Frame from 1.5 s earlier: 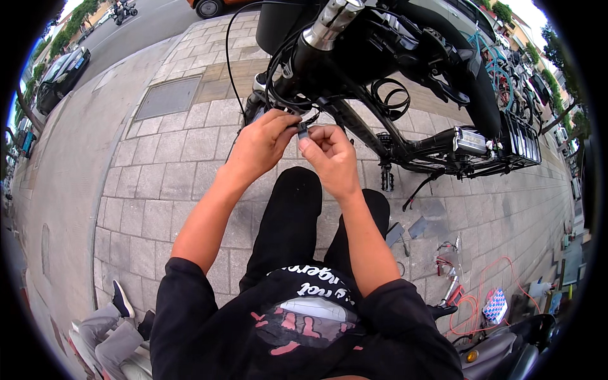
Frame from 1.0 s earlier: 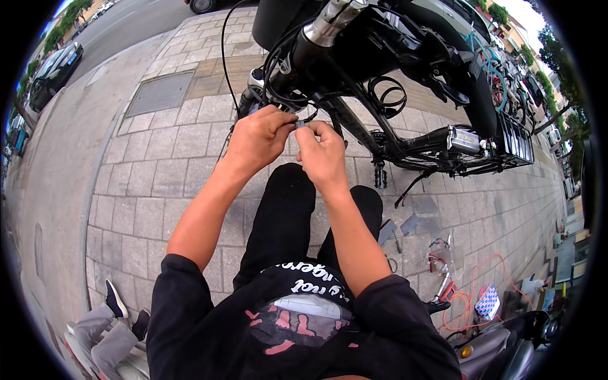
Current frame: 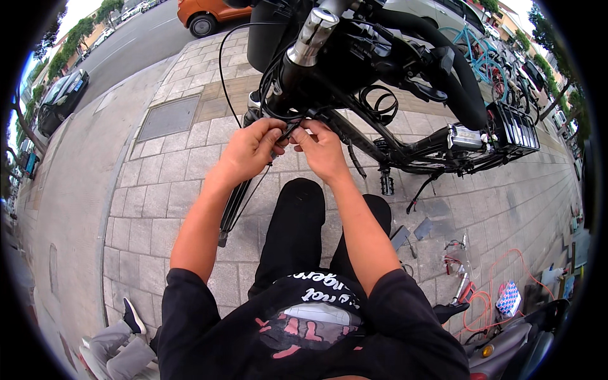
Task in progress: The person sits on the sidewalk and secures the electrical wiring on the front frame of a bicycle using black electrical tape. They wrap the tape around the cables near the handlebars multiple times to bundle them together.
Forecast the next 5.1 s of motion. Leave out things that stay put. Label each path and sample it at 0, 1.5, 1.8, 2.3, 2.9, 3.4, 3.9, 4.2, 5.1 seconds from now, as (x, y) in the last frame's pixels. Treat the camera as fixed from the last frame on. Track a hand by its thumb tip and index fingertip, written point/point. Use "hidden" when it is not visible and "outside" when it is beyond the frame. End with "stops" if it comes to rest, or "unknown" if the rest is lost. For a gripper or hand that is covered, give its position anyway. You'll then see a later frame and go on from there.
black electrical tape roll: (294, 127) (312, 135) (316, 140) (327, 142) (300, 129) (300, 125) (296, 128) (294, 130) (321, 134)
left hand: (279, 133)/(281, 128) (298, 140)/(300, 129) (302, 141)/(303, 133) (302, 138)/(303, 136) (290, 136)/(286, 129) (291, 127)/(281, 132) (297, 138)/(286, 140) (302, 144)/(297, 144) (302, 138)/(306, 128)
right hand: (295, 131)/(291, 127) (312, 139)/(314, 137) (316, 143)/(318, 142) (313, 139)/(318, 132) (303, 130)/(299, 128) (306, 125)/(301, 127) (310, 127)/(301, 115) (302, 117)/(310, 114) (312, 143)/(323, 147)

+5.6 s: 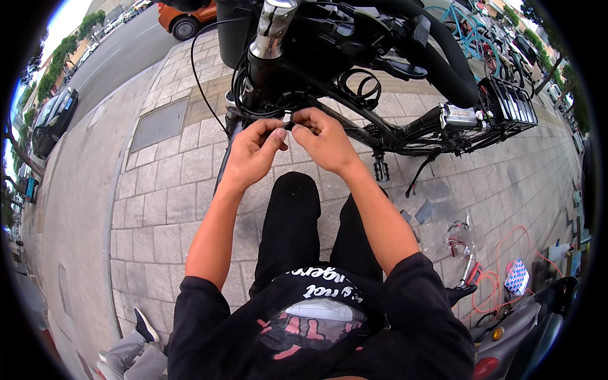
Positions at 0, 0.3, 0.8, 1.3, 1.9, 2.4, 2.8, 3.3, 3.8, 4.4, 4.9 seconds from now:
black electrical tape roll: (292, 123) (290, 126) (285, 120) (271, 126) (264, 127) (269, 126) (268, 123) (276, 132) (297, 114) (306, 128) (295, 125)
black spiral-wrapped cable: hidden (361, 147) (361, 147) (361, 147) (361, 147) (361, 147) (361, 147) (322, 164) (308, 155) (318, 151) (327, 147)
left hand: (282, 132)/(284, 126) (281, 130)/(282, 125) (275, 127)/(281, 124) (265, 127)/(263, 115) (257, 129)/(251, 108) (247, 111)/(245, 104) (266, 127)/(247, 106) (277, 138)/(256, 118) (277, 130)/(279, 123) (280, 130)/(279, 128) (273, 132)/(275, 132)
right hand: (296, 128)/(296, 121) (296, 132)/(294, 130) (291, 123)/(292, 114) (283, 126)/(273, 122) (274, 126)/(269, 121) (279, 126)/(271, 120) (282, 126)/(277, 109) (288, 140)/(287, 123) (296, 115)/(296, 121) (298, 128)/(297, 116) (290, 127)/(290, 118)

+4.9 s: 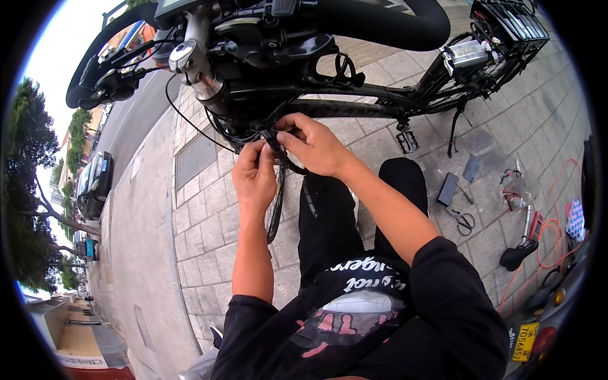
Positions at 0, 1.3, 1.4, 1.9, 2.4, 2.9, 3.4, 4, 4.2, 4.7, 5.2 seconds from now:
black electrical tape roll: (288, 132) (259, 143) (259, 144) (262, 142) (280, 134) (293, 131) (299, 123) (282, 130) (274, 134) (267, 139) (268, 137)
black spiral-wrapped cable: (287, 161) (284, 163) (290, 160) (264, 170) (232, 165) (252, 183) (243, 184) (241, 183) (238, 181) (241, 182) (244, 177)
left hand: (269, 147)/(273, 145) (266, 149)/(250, 138) (269, 148)/(249, 136) (277, 149)/(256, 136) (284, 149)/(262, 144) (279, 143)/(277, 135) (277, 139)/(277, 134) (271, 146)/(267, 137) (261, 144)/(253, 132) (250, 141)/(242, 130) (240, 133)/(240, 135)
right hand: (281, 137)/(281, 127) (278, 129)/(274, 129) (278, 128)/(274, 127) (261, 159)/(268, 160) (274, 148)/(285, 137) (286, 145)/(290, 126) (286, 131)/(289, 115) (280, 131)/(279, 126) (278, 132)/(274, 127) (271, 143)/(269, 136) (273, 140)/(273, 124)

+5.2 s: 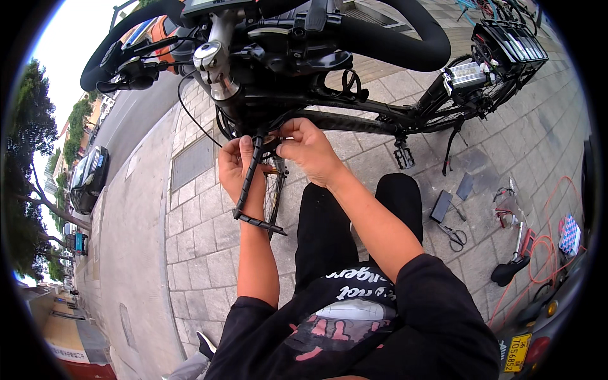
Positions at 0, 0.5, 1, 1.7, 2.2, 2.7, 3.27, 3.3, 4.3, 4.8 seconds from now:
black electrical tape roll: (273, 144) (286, 133) (296, 141) (297, 132) (286, 138) (277, 136) (273, 138) (273, 138) (299, 141) (300, 133)
black spiral-wrapped cable: (248, 180) (279, 183) (293, 179) (286, 180) (286, 176) (286, 172) (292, 179) (291, 179) (285, 187) (277, 201)
left hand: (247, 138)/(246, 140) (267, 153)/(257, 148) (276, 151)/(278, 142) (271, 147)/(276, 141) (273, 153)/(271, 146) (265, 151)/(259, 140) (267, 143)/(260, 142) (269, 143)/(261, 141) (282, 147)/(278, 140) (279, 144)/(282, 142)
right hand: (278, 148)/(278, 133) (288, 133)/(283, 120) (291, 152)/(292, 145) (285, 141)/(286, 131) (283, 139)/(276, 137) (277, 142)/(271, 139) (283, 142)/(279, 131) (283, 142)/(280, 130) (295, 152)/(301, 144) (289, 135)/(293, 132)

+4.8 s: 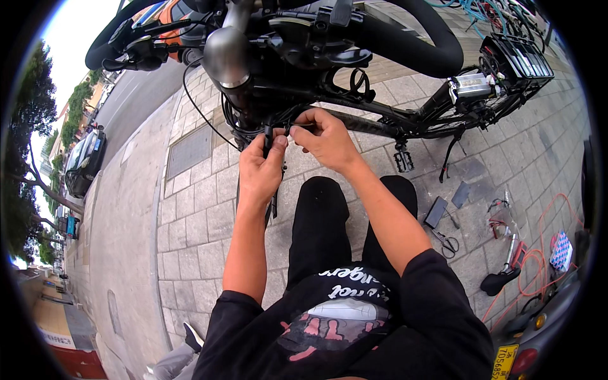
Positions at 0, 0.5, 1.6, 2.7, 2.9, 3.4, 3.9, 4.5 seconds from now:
black electrical tape roll: (304, 128) (281, 137) (281, 132) (304, 125) (294, 132) (286, 136) (277, 140) (281, 131)
black spiral-wrapped cable: (275, 195) (260, 147) (256, 141) (290, 183) (285, 190) (285, 192) (287, 190) (257, 146)
left hand: (282, 138)/(284, 136) (271, 139)/(268, 129) (269, 140)/(261, 133) (285, 135)/(287, 132) (283, 138)/(284, 135) (275, 139)/(273, 132) (267, 135)/(265, 124) (267, 140)/(265, 137)
right hand: (292, 130)/(297, 127) (286, 131)/(280, 132) (285, 139)/(287, 123) (293, 131)/(301, 123) (295, 130)/(295, 123) (288, 129)/(283, 126) (285, 136)/(284, 130) (288, 140)/(287, 124)

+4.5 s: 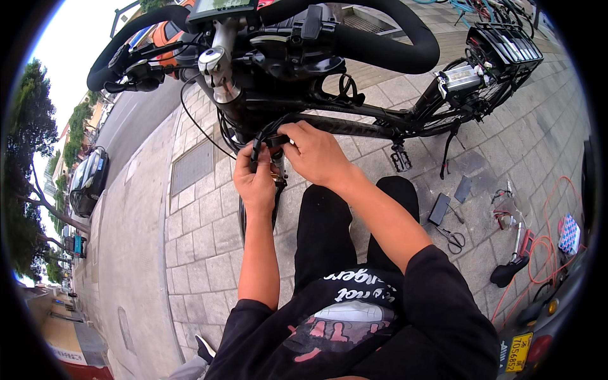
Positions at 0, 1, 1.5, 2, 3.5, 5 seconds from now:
black electrical tape roll: (277, 141) (302, 133) (304, 129) (310, 133) (283, 145) (284, 135)
black spiral-wrapped cable: (256, 156) (292, 189) (296, 191) (290, 190) (289, 193) (287, 196)
left hand: (265, 150)/(263, 147) (289, 139)/(289, 137) (287, 133)/(288, 138) (294, 136)/(292, 133) (276, 147)/(274, 136) (279, 148)/(269, 140)
right hand: (285, 148)/(283, 133) (294, 142)/(295, 130) (296, 137)/(297, 131) (301, 142)/(301, 134) (284, 137)/(278, 137) (289, 133)/(288, 135)

